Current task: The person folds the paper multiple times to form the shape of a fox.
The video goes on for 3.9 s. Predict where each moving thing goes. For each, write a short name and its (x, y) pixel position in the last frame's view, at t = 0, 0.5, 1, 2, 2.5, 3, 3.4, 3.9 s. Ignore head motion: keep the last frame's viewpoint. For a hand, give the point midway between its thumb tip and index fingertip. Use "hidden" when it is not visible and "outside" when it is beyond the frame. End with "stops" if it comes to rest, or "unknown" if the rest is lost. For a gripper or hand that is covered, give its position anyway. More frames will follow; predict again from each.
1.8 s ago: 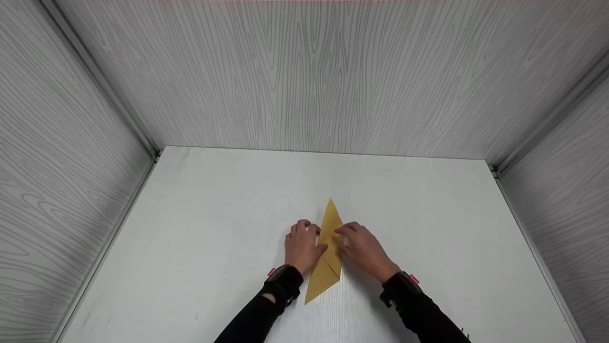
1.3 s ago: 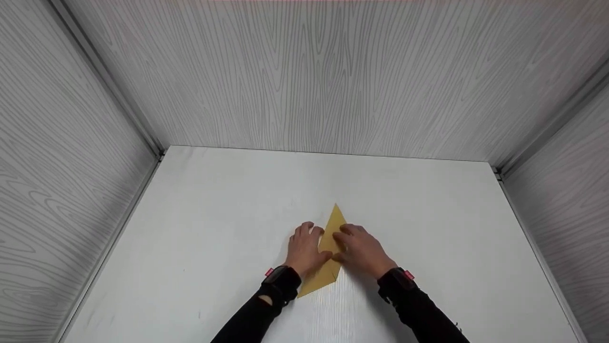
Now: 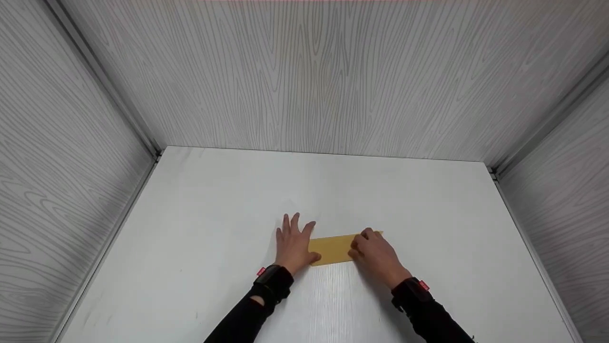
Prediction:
left hand: (313, 236) (311, 235) (318, 236) (329, 246) stops
right hand: (348, 245) (349, 245) (348, 246) (349, 245) (349, 239) (356, 235) (361, 233) (366, 235)

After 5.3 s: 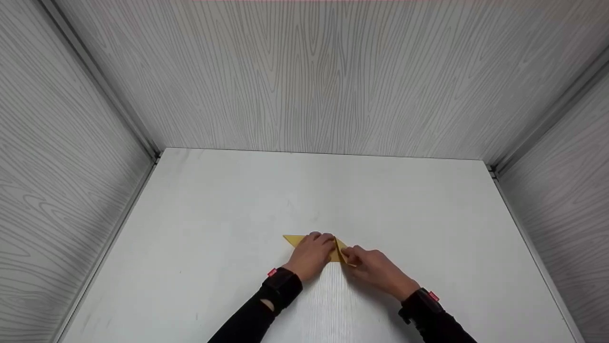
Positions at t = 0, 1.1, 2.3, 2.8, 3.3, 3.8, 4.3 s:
right hand: (344, 259) (338, 268) (339, 275) (339, 277) (339, 277) (340, 254) (340, 235)

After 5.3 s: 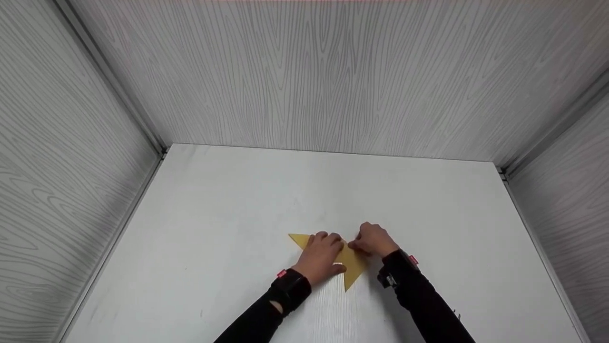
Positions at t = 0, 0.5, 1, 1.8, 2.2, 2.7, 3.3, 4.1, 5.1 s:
right hand: (352, 243) (367, 257) (363, 252) (353, 246) (352, 247) (353, 247) (353, 248) (347, 239) (365, 257)

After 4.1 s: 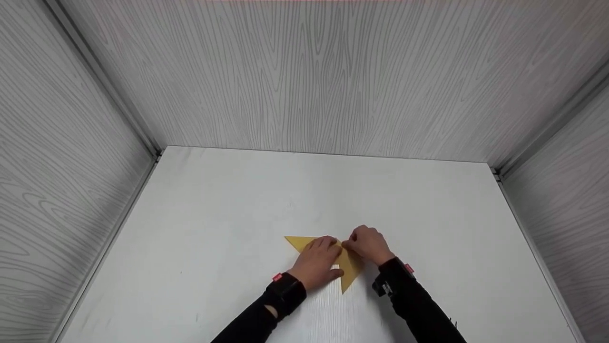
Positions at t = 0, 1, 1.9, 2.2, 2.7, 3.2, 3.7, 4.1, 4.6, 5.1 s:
yellow folded paper: (344, 254) (344, 255) (345, 253) (342, 249) (340, 249) (333, 245) stops
left hand: (337, 256) (337, 256) (338, 253) (339, 247) (338, 247) (322, 238) (305, 234) (305, 235) (303, 236) (300, 233)
right hand: (343, 241) (362, 259) (357, 251) (345, 244) (343, 242) stops

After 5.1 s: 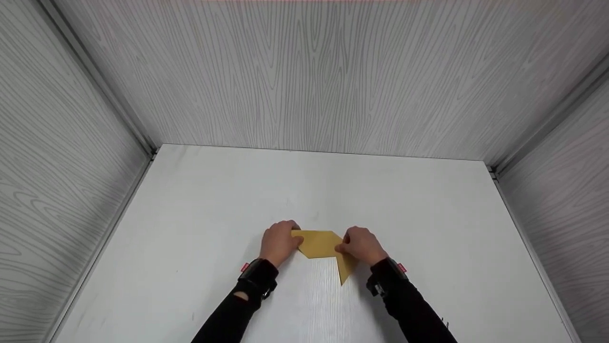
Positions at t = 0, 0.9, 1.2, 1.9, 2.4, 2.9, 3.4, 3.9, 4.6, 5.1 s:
left hand: (296, 231) (318, 240) (325, 244) (327, 249) (323, 256) (329, 263) (328, 271) (326, 265) stops

